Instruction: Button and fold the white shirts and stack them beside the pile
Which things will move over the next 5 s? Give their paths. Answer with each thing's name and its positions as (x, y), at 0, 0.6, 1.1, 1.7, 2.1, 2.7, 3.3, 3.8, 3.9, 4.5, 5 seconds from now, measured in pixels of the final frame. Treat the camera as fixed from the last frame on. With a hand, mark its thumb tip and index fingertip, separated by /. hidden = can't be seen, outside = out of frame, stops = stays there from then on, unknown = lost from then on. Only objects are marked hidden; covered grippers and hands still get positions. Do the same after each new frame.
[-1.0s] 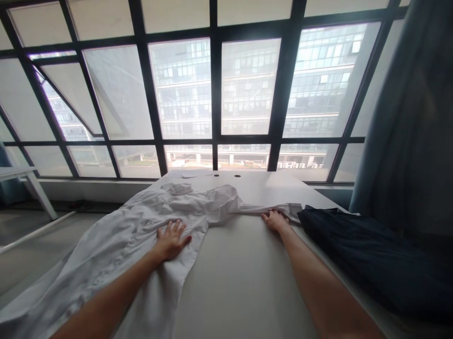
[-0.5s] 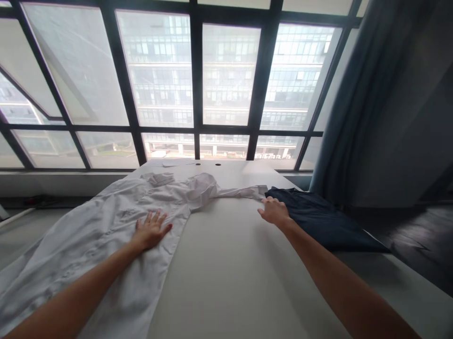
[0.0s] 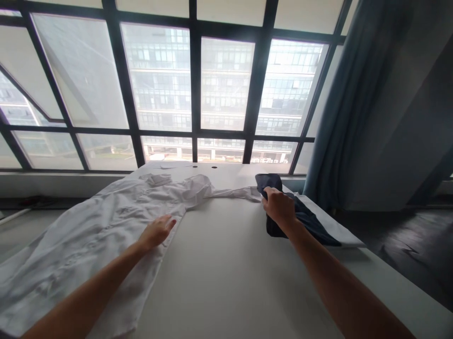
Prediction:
navy short-sleeved shirt: (294, 213) (231, 248) (239, 266) (234, 288) (217, 284) (219, 292) (220, 296) (221, 299) (220, 298) (219, 297) (218, 293)
left hand: (177, 221)/(177, 219) (199, 226)/(197, 226) (168, 219)/(184, 234) (195, 282)/(200, 272) unknown
right hand: (263, 198)/(261, 193) (247, 227)/(248, 221) (263, 209)/(256, 221) (235, 263)/(226, 245) (284, 211)/(280, 203) (216, 250)/(220, 252) (220, 251)/(219, 253) (219, 253)/(219, 256) (218, 253)/(219, 256) (218, 253)/(219, 258) (232, 251)/(234, 254)

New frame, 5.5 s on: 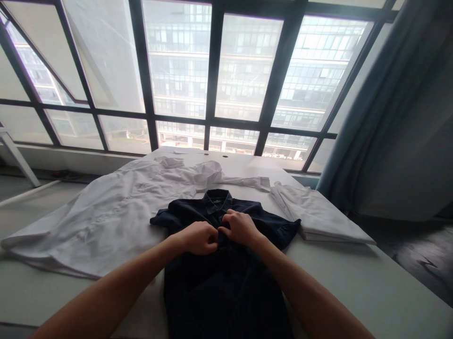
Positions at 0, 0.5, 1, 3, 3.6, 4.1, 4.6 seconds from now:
navy short-sleeved shirt: (223, 266) (223, 263) (224, 266) (109, 198) (120, 203) stops
white button-up shirt: (319, 213) (319, 213) (319, 213) (319, 213) (319, 213) (278, 217) (231, 223)
left hand: (214, 245)/(211, 249) (223, 217)/(216, 228) (221, 220)/(215, 228) unknown
right hand: (220, 227)/(224, 225) (225, 221)/(224, 224) (226, 223)/(223, 227) (201, 168)/(196, 162) (265, 201)/(269, 196) unknown

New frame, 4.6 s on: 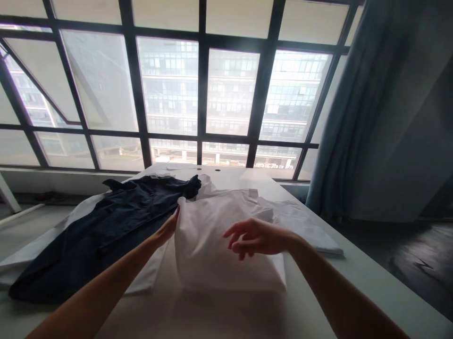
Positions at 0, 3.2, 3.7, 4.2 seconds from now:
white button-up shirt: (223, 240) (213, 270) (212, 255) (212, 256)
left hand: (185, 207)/(192, 211) (186, 210)/(184, 209) (192, 209)/(191, 208) (197, 208)/(197, 211)
right hand: (231, 239)/(225, 232) (226, 227)/(224, 217) (215, 199)/(221, 200) (216, 209)/(215, 204)

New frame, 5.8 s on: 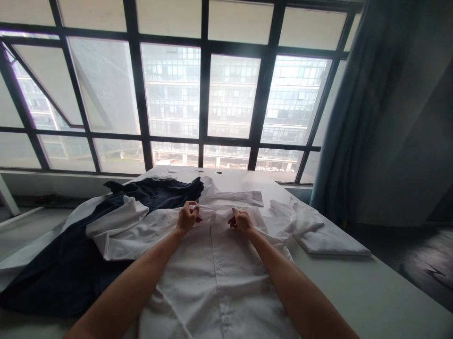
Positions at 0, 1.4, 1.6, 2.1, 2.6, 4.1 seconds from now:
white button-up shirt: (216, 268) (220, 285) (220, 284) (221, 287) (220, 292) (225, 297)
left hand: (199, 206)/(197, 203) (214, 238)/(213, 244) (215, 240)/(215, 242) (213, 238)/(217, 239) (210, 234)/(212, 234) (218, 258)/(213, 260)
right hand: (232, 207)/(229, 219) (216, 233)/(221, 244) (219, 237)/(220, 242) (222, 240)/(221, 244) (217, 266)/(227, 271) (232, 261)/(239, 264)

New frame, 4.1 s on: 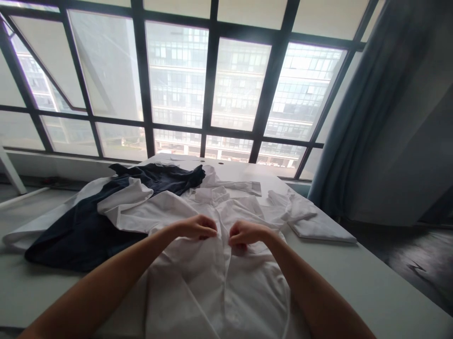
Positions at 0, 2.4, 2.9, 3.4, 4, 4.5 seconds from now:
white button-up shirt: (222, 264) (145, 193) (130, 201) stops
white button-up shirt: (324, 228) (324, 228) (324, 228) (270, 221) (223, 228) (212, 249)
left hand: (218, 232)/(213, 235) (170, 218)/(168, 203) unknown
right hand: (230, 237)/(235, 240) (233, 204)/(232, 200) unknown

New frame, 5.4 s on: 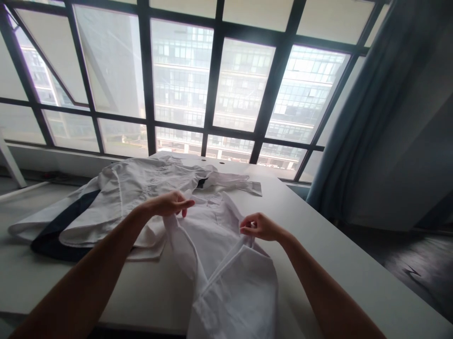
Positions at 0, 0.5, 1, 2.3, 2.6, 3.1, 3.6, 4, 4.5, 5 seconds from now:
white button-up shirt: (223, 264) (226, 267) (238, 255) (227, 259) (229, 261) (229, 262) (229, 262) (224, 258) stops
left hand: (196, 204)/(182, 218) (220, 249)/(215, 247) (107, 154)/(114, 156) (219, 232)/(222, 230) (217, 229)/(220, 232) (215, 232)/(207, 236) (214, 239)/(211, 240) (219, 230)/(208, 240) (224, 225)/(221, 233) (220, 225)/(221, 228)
right hand: (240, 231)/(241, 233) (240, 244)/(241, 242) (294, 200)/(285, 208) (223, 229)/(225, 236) (226, 230)/(227, 236) (233, 250)/(246, 254) (219, 239)/(225, 239) (221, 236)/(227, 240) (220, 226)/(222, 234) (225, 226)/(224, 231)

